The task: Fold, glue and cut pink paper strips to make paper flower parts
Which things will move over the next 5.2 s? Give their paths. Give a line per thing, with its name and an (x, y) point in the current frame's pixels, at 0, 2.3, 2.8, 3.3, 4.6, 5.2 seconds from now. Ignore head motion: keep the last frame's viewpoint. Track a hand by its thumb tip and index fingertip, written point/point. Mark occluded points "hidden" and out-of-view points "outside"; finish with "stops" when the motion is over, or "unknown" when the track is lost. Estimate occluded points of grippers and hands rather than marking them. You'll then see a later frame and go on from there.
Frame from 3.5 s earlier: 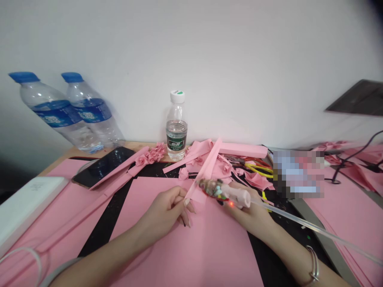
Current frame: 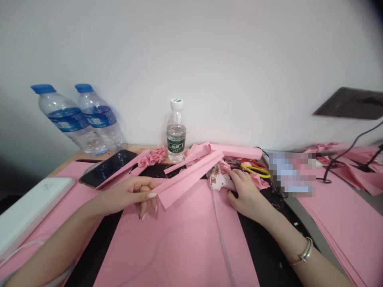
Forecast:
folded pink paper strip: (187, 180) (189, 186) (190, 185) (191, 184) (185, 207) (182, 192)
pink hot glue gun: (221, 178) (217, 170) stops
left hand: (159, 193)/(154, 200) (166, 183)/(162, 187) unknown
right hand: (232, 189)/(224, 171) (231, 181)/(231, 180) (232, 181)/(225, 175) (236, 180)/(230, 174) (214, 183)/(211, 176) (212, 177)/(211, 172)

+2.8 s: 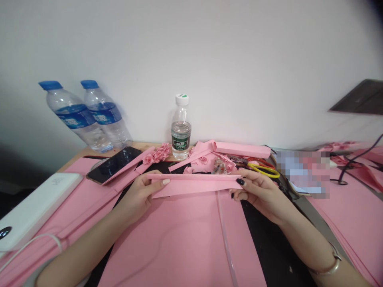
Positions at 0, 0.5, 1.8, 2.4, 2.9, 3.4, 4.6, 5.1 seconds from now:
folded pink paper strip: (195, 183) (196, 183) (190, 206) (187, 190) (184, 193) (181, 188) (177, 190) (178, 190)
right hand: (240, 180)/(231, 174) (244, 180)/(237, 173) (220, 182)/(217, 175) (218, 176)/(217, 170) (211, 189)/(211, 190) (199, 191)/(194, 186) (186, 198)/(186, 201) (186, 199)/(183, 196)

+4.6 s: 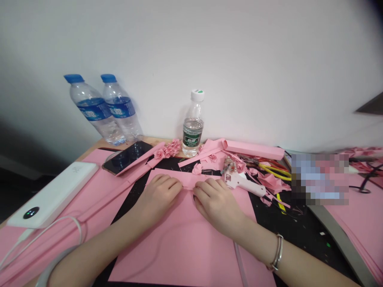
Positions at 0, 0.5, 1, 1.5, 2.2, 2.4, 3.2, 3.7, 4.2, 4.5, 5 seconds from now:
folded pink paper strip: (187, 186) (188, 185) (187, 189) (185, 191) (195, 191) (196, 192) (196, 192) (195, 192) (194, 190) (194, 191) (197, 194)
pink hot glue gun: (237, 179) (237, 179) (237, 179) (237, 179) (237, 179) (236, 178) (275, 152) (272, 158) stops
left hand: (178, 189)/(178, 194) (180, 187)/(180, 193) (175, 196)/(182, 195) (175, 207)/(187, 194) (178, 199)/(185, 196) (179, 198)/(181, 203) (185, 194)/(178, 207) (182, 195)/(179, 207) (177, 199)/(182, 204) (178, 199)/(182, 205) (179, 194)/(191, 195)
right hand: (196, 194)/(196, 197) (196, 195)/(193, 192) (196, 201)/(191, 191) (191, 206)/(185, 191) (229, 193)/(221, 187) (244, 183)/(240, 170) (283, 160)/(280, 149) (249, 177)/(241, 163) (200, 207)/(198, 196) (210, 194)/(211, 197) (216, 200)/(215, 198)

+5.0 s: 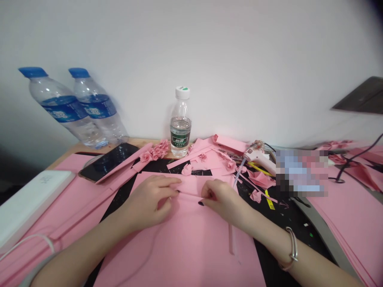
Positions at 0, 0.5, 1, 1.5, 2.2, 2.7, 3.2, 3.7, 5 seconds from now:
folded pink paper strip: (187, 197) (192, 207) (193, 218) (195, 215) (197, 202) (199, 199) (203, 188) (202, 189) (187, 175)
left hand: (168, 198)/(180, 199) (178, 200)/(186, 197) (190, 215)/(169, 223) (190, 214)/(176, 224) (186, 203)/(181, 214) (184, 198)/(181, 209) (173, 182)/(171, 190) (173, 185)/(176, 189) (171, 176)/(170, 178)
right hand: (206, 200)/(206, 200) (220, 199)/(219, 201) (216, 208)/(212, 208) (219, 201)/(223, 209) (226, 190)/(233, 197) (229, 186)/(237, 193) (233, 179)/(245, 188) (230, 182)/(242, 190) (223, 181)/(218, 186)

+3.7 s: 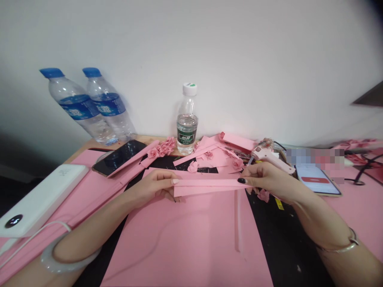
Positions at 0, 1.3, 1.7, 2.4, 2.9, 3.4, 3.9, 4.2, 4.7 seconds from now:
folded pink paper strip: (208, 186) (193, 171) (197, 175) (218, 174) (230, 192) (232, 190) (234, 186) stops
left hand: (180, 181)/(182, 185) (177, 172)/(176, 174) (181, 174)/(178, 176) (191, 182)/(182, 185) (206, 201)/(201, 204) (208, 202)/(204, 205) (204, 195)/(201, 203) (204, 193)/(196, 203) (206, 199)/(201, 205)
right hand: (237, 180)/(249, 188) (230, 179)/(224, 184) (224, 183)/(226, 186) (228, 177)/(229, 180) (205, 199)/(211, 201) (205, 196)/(210, 203) (210, 188)/(214, 199) (210, 189)/(215, 196) (207, 192)/(209, 201)

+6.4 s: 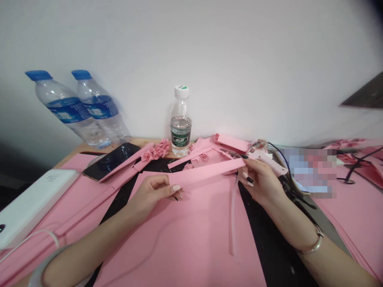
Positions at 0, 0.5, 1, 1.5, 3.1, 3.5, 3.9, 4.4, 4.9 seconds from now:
folded pink paper strip: (209, 171) (211, 174) (197, 208) (189, 195) (184, 186) (185, 186) (185, 187) (186, 188) (183, 183)
pink hot glue gun: (263, 155) (263, 155) (263, 155) (262, 153) (245, 168) (243, 170) (241, 171) (245, 168) (260, 156)
left hand: (181, 185)/(176, 194) (170, 184)/(177, 181) (190, 213)/(201, 201) (192, 195)/(196, 198) (186, 187)/(188, 174) (186, 188)/(188, 175) (186, 188)/(189, 176) (185, 191)/(188, 175) (182, 184)/(184, 174)
right hand: (243, 158)/(249, 171) (250, 152)/(237, 167) (224, 172)/(226, 171) (262, 157)/(269, 148) (239, 174)/(246, 191) (237, 176)/(248, 194) (235, 180)/(249, 197) (241, 171)/(240, 183) (255, 167)/(253, 164)

